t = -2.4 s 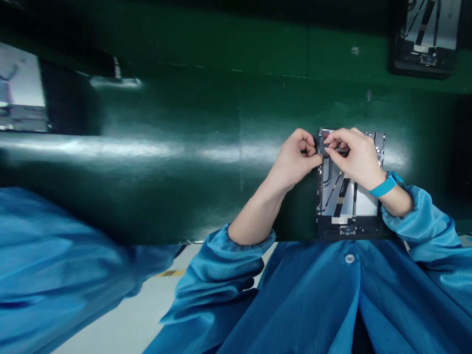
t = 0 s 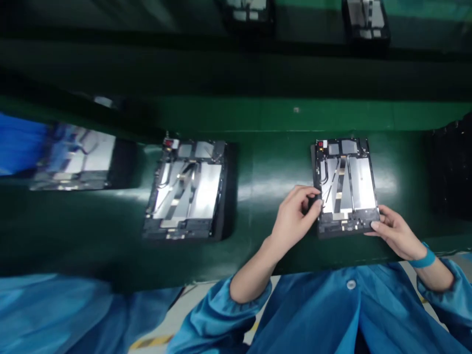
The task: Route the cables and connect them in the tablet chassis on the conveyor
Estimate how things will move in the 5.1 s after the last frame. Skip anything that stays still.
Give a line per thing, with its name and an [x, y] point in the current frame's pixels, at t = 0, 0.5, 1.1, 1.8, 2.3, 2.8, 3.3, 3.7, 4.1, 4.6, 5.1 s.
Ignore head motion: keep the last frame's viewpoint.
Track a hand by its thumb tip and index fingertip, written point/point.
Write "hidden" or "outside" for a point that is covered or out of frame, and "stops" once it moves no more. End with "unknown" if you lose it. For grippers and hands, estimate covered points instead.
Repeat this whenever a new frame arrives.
open tablet chassis on black tray: [345, 186] [348, 197] [349, 201] [350, 199] [351, 197] [352, 197] [354, 199] stops
left hand: [316, 203]/[318, 196] [330, 205]/[329, 207] [317, 210]/[312, 211] [324, 184]/[323, 181] [324, 186]/[321, 181] [326, 186]/[320, 181] [322, 178]/[322, 182] [323, 174]/[320, 180] [339, 194]/[339, 189] [349, 182]/[351, 184] [360, 174]/[361, 177]
right hand: [370, 223]/[366, 211] [342, 149]/[352, 154] [337, 153]/[343, 158] [350, 188]/[350, 196] [349, 190]/[349, 195] [350, 190]/[348, 196] [355, 190]/[350, 194] [360, 185]/[357, 187] [366, 178]/[361, 182] [372, 176]/[377, 175] [372, 176]/[378, 175]

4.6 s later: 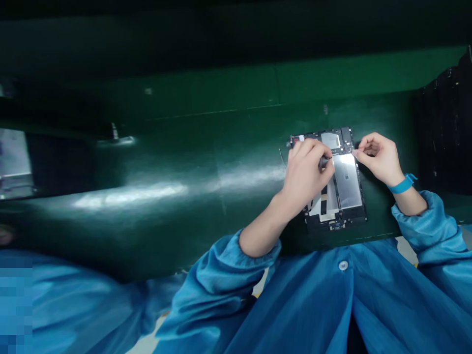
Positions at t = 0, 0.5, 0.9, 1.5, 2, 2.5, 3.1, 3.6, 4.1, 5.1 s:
left hand: [327, 161]/[329, 162] [341, 150]/[342, 154] [347, 150]/[349, 150] [341, 144]/[342, 146] [342, 144]/[343, 146] [288, 186]/[296, 183] [304, 200]/[294, 170] [309, 198]/[299, 172] [305, 187]/[298, 172] [304, 179]/[295, 171]
right hand: [354, 152]/[359, 150] [354, 151]/[361, 149] [349, 145]/[362, 144] [343, 152]/[355, 141] [344, 151]/[355, 142] [339, 160]/[338, 153] [314, 190]/[317, 200] [306, 176]/[306, 186] [307, 174]/[304, 183] [308, 162]/[301, 170]

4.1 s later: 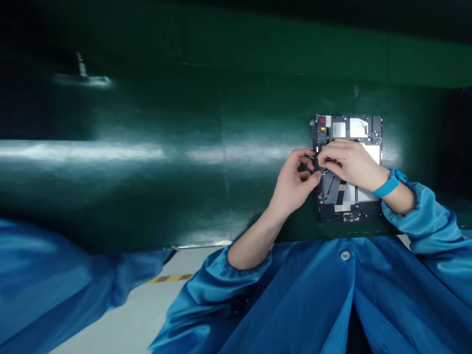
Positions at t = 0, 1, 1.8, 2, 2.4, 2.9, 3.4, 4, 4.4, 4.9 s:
open tablet chassis on black tray: [350, 168] [347, 170] [348, 170] [348, 169] [350, 168] [306, 164] [144, 148] stops
open tablet chassis on white tray: hidden outside outside outside outside outside [466, 14] [385, 55] [331, 199] [348, 196]
left hand: [320, 174]/[314, 157] [319, 165]/[312, 155] [318, 149]/[306, 133] [323, 144]/[307, 135] [322, 139]/[313, 135] [286, 152]/[278, 124] [198, 137]/[196, 119] [295, 144]/[297, 140] [313, 160]/[314, 143] [323, 155]/[325, 149]
right hand: [324, 160]/[320, 170] [326, 148]/[318, 155] [330, 137]/[324, 132] [331, 137]/[324, 134] [358, 139]/[358, 121] [339, 159]/[350, 121] [463, 52]/[462, 55] [389, 98]/[387, 103] [376, 210]/[381, 190] [360, 144]/[374, 126]

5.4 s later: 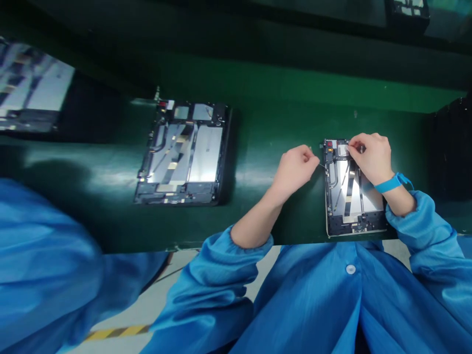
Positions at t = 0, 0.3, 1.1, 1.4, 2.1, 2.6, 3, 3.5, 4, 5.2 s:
open tablet chassis on white tray: [355, 188] [360, 186] [364, 183] [362, 183] [362, 185] [360, 188] [349, 190] [352, 189] [362, 185] [357, 183]
left hand: [313, 165]/[312, 166] [316, 176]/[312, 177] [325, 168]/[323, 161] [326, 167]/[322, 160] [325, 159]/[324, 161] [326, 164]/[321, 147] [320, 169]/[319, 153] [329, 178]/[332, 173] [334, 164]/[333, 158] [359, 158]/[358, 162]
right hand: [350, 146]/[348, 149] [351, 159]/[348, 161] [346, 169]/[343, 170] [347, 168]/[344, 170] [351, 172]/[343, 170] [367, 170]/[368, 163] [363, 161]/[361, 155] [363, 168]/[359, 164] [366, 164]/[370, 158] [368, 165]/[374, 158]

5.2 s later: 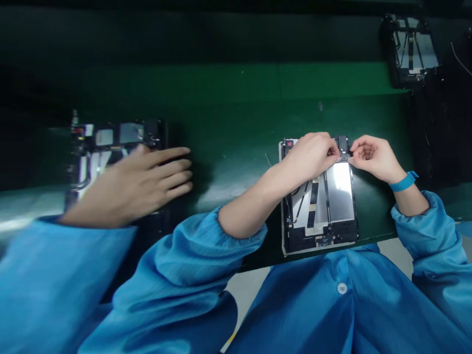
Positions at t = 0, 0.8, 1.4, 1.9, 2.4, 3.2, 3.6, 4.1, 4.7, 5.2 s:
open tablet chassis on white tray: [319, 195] [305, 203] [299, 199] [297, 196] [297, 205] [196, 264] [257, 221] [285, 206] [297, 201] [294, 204]
left hand: [335, 156]/[335, 160] [335, 152]/[336, 157] [338, 152]/[336, 156] [337, 152]/[335, 157] [317, 146]/[319, 132] [275, 198]/[286, 188] [296, 217]/[285, 181] [292, 215]/[282, 183] [289, 201]/[278, 181] [288, 197]/[279, 181]
right hand: [344, 163]/[351, 153] [341, 158]/[346, 146] [337, 160]/[348, 149] [339, 160]/[348, 148] [344, 153]/[349, 143] [290, 205]/[292, 206] [299, 197]/[294, 200] [289, 186]/[286, 191] [287, 183]/[283, 190] [287, 172]/[281, 182]

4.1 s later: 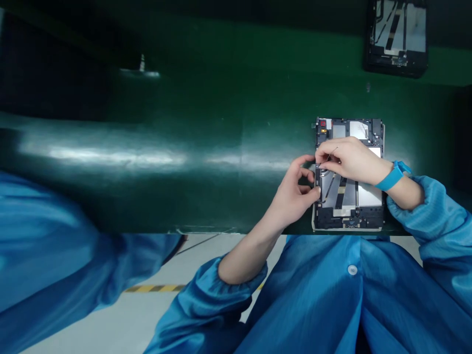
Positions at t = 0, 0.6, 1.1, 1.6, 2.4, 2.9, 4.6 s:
open tablet chassis on white tray: [349, 174] [347, 176] [348, 175] [346, 176] [349, 176] [350, 176] [161, 129]
open tablet chassis on black tray: [397, 31] [397, 31] [397, 31] [397, 31] [397, 31] [397, 31] [328, 8]
left hand: [321, 192]/[315, 160] [321, 178]/[313, 157] [320, 174]/[314, 157] [319, 169]/[312, 154] [326, 147]/[312, 135] [319, 143]/[317, 141] [311, 33]/[292, 32]
right hand: [322, 163]/[319, 168] [321, 161]/[317, 166] [323, 150]/[316, 158] [323, 149]/[314, 155] [330, 139]/[322, 137] [365, 146]/[371, 123] [383, 189]/[381, 186]

